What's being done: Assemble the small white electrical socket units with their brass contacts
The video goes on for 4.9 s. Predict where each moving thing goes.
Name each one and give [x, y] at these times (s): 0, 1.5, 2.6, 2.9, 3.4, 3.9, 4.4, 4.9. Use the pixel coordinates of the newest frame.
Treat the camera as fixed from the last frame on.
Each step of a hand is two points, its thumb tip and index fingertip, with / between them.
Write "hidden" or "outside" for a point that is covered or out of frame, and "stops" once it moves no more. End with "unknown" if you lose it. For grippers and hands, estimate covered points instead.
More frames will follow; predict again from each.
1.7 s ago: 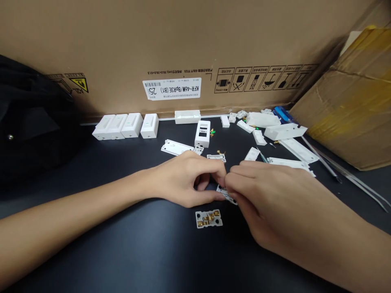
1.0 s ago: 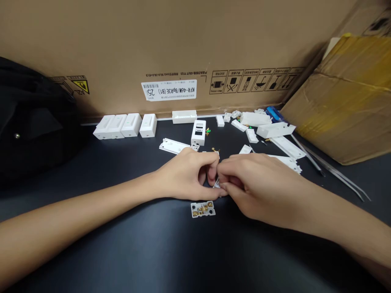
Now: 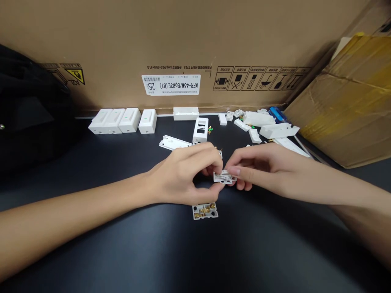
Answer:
small white contact module cover: [225, 177] [205, 204] [206, 209] [207, 210] [205, 202] [207, 193] [220, 154] [218, 176]
white module base with brass contacts: [205, 211] [203, 213] [205, 215] [206, 214] [204, 208] [206, 200] [219, 159] [218, 182]
flat white mounting plate: [175, 144] [175, 144] [175, 144] [175, 144] [175, 144] [175, 144] [183, 161] [207, 196]
left hand: [219, 183]/[217, 181] [193, 219]/[189, 199] [193, 218]/[186, 218] [194, 217]/[186, 216] [192, 216]/[187, 212] [194, 199]/[190, 192] [180, 168]/[178, 165] [188, 210]/[199, 193]
right hand: [222, 180]/[228, 182] [205, 212]/[208, 207] [212, 213]/[207, 214] [210, 213]/[214, 221] [207, 213]/[207, 212] [218, 200]/[220, 201] [221, 162]/[229, 165] [226, 187]/[226, 183]

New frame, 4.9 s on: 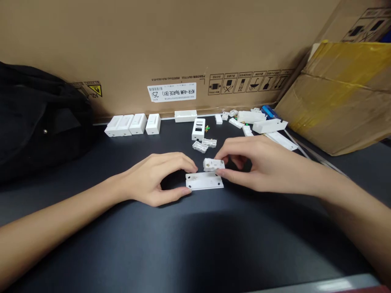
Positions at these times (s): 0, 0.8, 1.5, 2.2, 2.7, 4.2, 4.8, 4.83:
small white contact module cover: [213, 164] [205, 177] [206, 180] [205, 175] [205, 175] [201, 172] [198, 176] [199, 176]
white module base with brass contacts: [213, 168] [205, 181] [205, 185] [205, 180] [205, 180] [201, 176] [197, 180] [198, 179]
small white ribbed insert: [210, 142] [210, 142] [210, 142] [210, 142] [219, 146] [225, 150] stops
small white ribbed insert: [200, 146] [200, 146] [200, 146] [200, 146] [214, 149] [223, 161] stops
left hand: [189, 191]/[197, 176] [189, 187]/[198, 180] [188, 186]/[198, 182] [187, 183]/[192, 180] [184, 172]/[194, 174] [182, 164]/[188, 167] stops
right hand: [219, 171]/[220, 169] [213, 175]/[209, 179] [216, 179]/[216, 188] [216, 152]/[206, 148] [218, 153]/[221, 157] [245, 136]/[249, 140] [243, 140]/[246, 145] [243, 141]/[246, 145]

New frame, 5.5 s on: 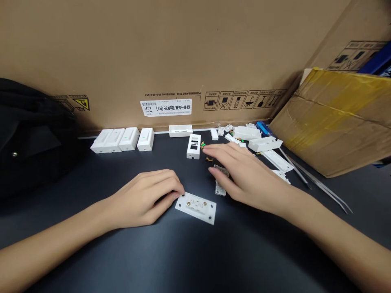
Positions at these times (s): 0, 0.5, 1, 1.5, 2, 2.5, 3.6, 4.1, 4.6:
small white contact module cover: [197, 205] [195, 212] [194, 210] [197, 210] [196, 209] hidden [187, 226] [178, 232] [162, 224]
white module base with brass contacts: [197, 210] [195, 217] [195, 215] [198, 215] [198, 214] hidden [189, 230] [179, 236] [164, 227]
flat white mounting plate: [196, 208] [195, 216] [194, 213] [197, 213] [196, 212] [190, 216] [188, 228] [177, 234] [165, 223]
white slotted socket housing: [194, 146] [193, 144] [206, 160] [222, 180] [228, 184] [202, 208] [210, 194] stops
white rocker cap: [235, 166] [235, 166] [235, 166] [235, 166] [235, 166] [235, 166] [235, 166] [235, 166] [241, 160]
left hand: [176, 193]/[181, 197] [174, 200]/[179, 204] [171, 204]/[178, 209] [175, 206]/[180, 210] [182, 220]/[181, 206] [180, 226]/[177, 200] [170, 228]/[183, 215] [164, 235]/[171, 222] [161, 233]/[152, 217]
right hand: [212, 167]/[203, 156] [193, 155]/[188, 149] unknown

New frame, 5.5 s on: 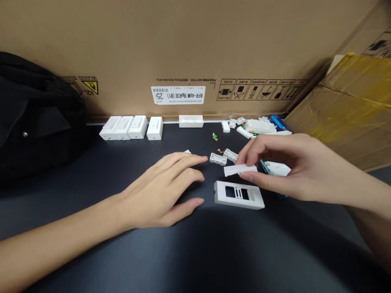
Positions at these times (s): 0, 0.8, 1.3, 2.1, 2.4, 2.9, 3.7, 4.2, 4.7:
flat white mounting plate: [186, 153] [180, 162] stops
white slotted socket housing: [239, 195] [218, 208] [219, 210] [219, 208] [219, 208] [219, 207] [220, 209] [223, 212] [213, 212]
white rocker cap: [240, 169] [222, 193] [224, 201] [218, 207] [221, 204] [219, 201] [219, 203] [225, 209] [215, 210]
left hand: [201, 199]/[203, 184] [208, 213]/[209, 202] [208, 215]/[217, 192] [207, 215]/[213, 204] [209, 216]/[212, 205] [208, 218]/[212, 205] [208, 219]/[212, 207] [209, 220]/[211, 209] [202, 217]/[210, 210]
right hand: [241, 176]/[252, 172] [231, 205]/[231, 194] [230, 207]/[227, 195] [231, 212]/[238, 217] [236, 209]/[241, 214] [232, 205]/[242, 214] [231, 209]/[233, 223] [236, 207]/[228, 220] [248, 150]/[238, 148]

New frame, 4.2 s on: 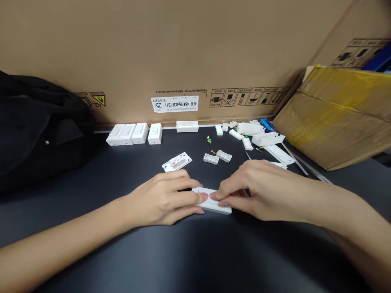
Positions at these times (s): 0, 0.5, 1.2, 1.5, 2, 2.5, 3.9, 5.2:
white slotted socket housing: [211, 202] [203, 203] [194, 201] [189, 205] [188, 203] [189, 195] [185, 169] [186, 170]
white rocker cap: [211, 198] [204, 201] [193, 199] [187, 202] [186, 200] hidden [182, 168] [183, 169]
left hand: [201, 210]/[203, 201] [195, 209]/[203, 203] [187, 212]/[196, 196] [183, 213]/[191, 196] [188, 215]/[187, 199] [194, 210]/[192, 198] [193, 177]/[190, 164] [196, 179]/[194, 152]
right hand: [224, 200]/[218, 211] [234, 151]/[227, 150] [221, 144]/[215, 142] [217, 143]/[211, 146] [223, 144]/[210, 145] [221, 146]/[207, 146] [200, 169]/[208, 175] [199, 165]/[213, 170]

